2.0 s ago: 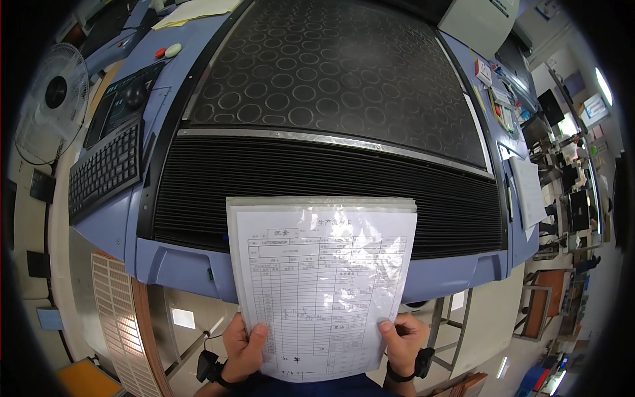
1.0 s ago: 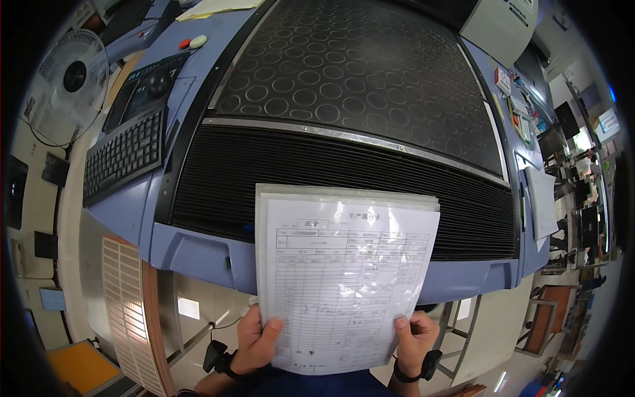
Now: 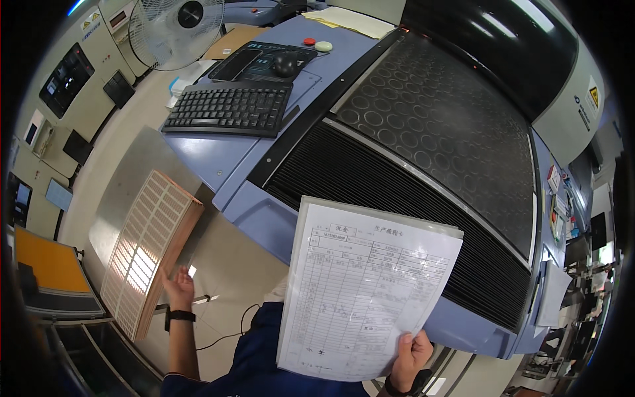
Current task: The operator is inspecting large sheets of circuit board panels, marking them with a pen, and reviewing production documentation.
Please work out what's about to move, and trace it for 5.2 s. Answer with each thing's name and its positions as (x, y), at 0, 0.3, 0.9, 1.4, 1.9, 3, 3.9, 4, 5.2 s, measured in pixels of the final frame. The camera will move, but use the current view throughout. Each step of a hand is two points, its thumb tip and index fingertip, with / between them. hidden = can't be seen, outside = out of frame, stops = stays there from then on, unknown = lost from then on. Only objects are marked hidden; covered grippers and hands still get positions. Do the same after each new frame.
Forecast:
stack of production cards in plastic sleeves: (362, 292) (364, 291) (369, 282) (377, 269) (373, 262) (376, 279) (379, 293) (378, 292) (367, 291)
copper circuit board panel: (143, 250) (141, 252) (124, 253) hidden hidden (138, 252) (189, 241) stops
left hand: (160, 265)/(176, 265) (146, 271)/(160, 272) (122, 282)/(126, 278) (118, 321)/(114, 312) (133, 324)/(117, 310) (141, 278)/(142, 278) (159, 270)/(168, 271) (168, 268)/(179, 271) (304, 311)/(313, 298)
right hand: (409, 333)/(402, 326) (409, 332)/(401, 328) (413, 326)/(404, 324) (425, 315)/(418, 306) (426, 314)/(418, 307) (416, 324)/(407, 323) (422, 337)/(412, 330) (422, 337)/(412, 330) (415, 342)/(411, 345)

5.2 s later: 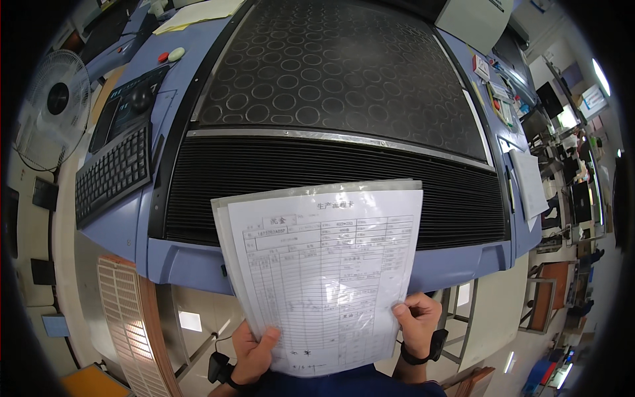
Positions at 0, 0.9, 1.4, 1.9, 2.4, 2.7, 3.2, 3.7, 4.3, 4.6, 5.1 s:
stack of production cards in plastic sleeves: (319, 279) (351, 275) (344, 274) (336, 276) (333, 274) (331, 276) (337, 274) (336, 276) (335, 275) (326, 263) (350, 271)
left hand: (269, 327)/(273, 310) (256, 310)/(267, 297) (255, 308)/(264, 297) (240, 310)/(249, 298) (237, 306)/(245, 292) (237, 308)/(246, 296) (252, 310)/(259, 298) (258, 312)/(264, 299) (271, 314)/(267, 299) (260, 302)/(263, 293) (290, 317)/(282, 326)
right hand: (397, 306)/(397, 307) (445, 302)/(438, 305) (434, 299)/(428, 302) (416, 303)/(413, 303) (416, 305)/(411, 305) (416, 304)/(412, 306) (430, 304)/(423, 310) (423, 304)/(415, 308) (418, 306)/(410, 309) (372, 313)/(364, 305) (390, 308)/(377, 307)

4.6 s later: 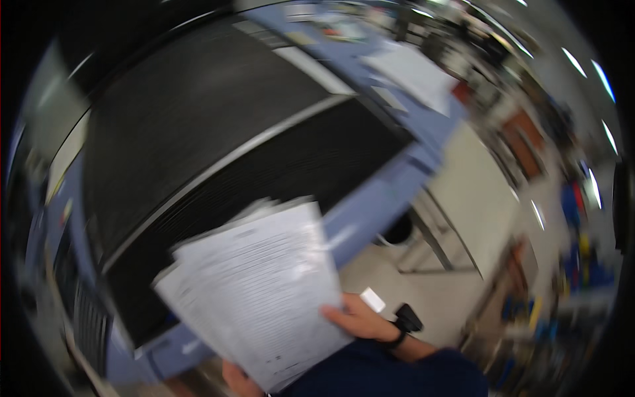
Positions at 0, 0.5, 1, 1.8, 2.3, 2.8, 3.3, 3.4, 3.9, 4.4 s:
stack of production cards in plastic sleeves: (258, 292) (275, 288) (269, 284) (450, 197) (426, 174) (435, 160) hidden hidden hidden hidden
left hand: (233, 354)/(234, 345) (266, 351)/(270, 360) (294, 354)/(293, 369) (321, 335)/(325, 334) (296, 333)/(296, 319) (289, 332)/(290, 327) (279, 329)/(274, 325) (277, 333)/(272, 328) (282, 371)/(281, 371) outside
right hand: (328, 308)/(320, 302) (331, 299)/(328, 300) (339, 302)/(338, 294) (435, 256)/(425, 258) (407, 192)/(403, 193) (381, 185)/(376, 182) (368, 269)/(366, 270) (369, 273)/(368, 274) (343, 301)/(349, 294) (340, 319)/(347, 309)

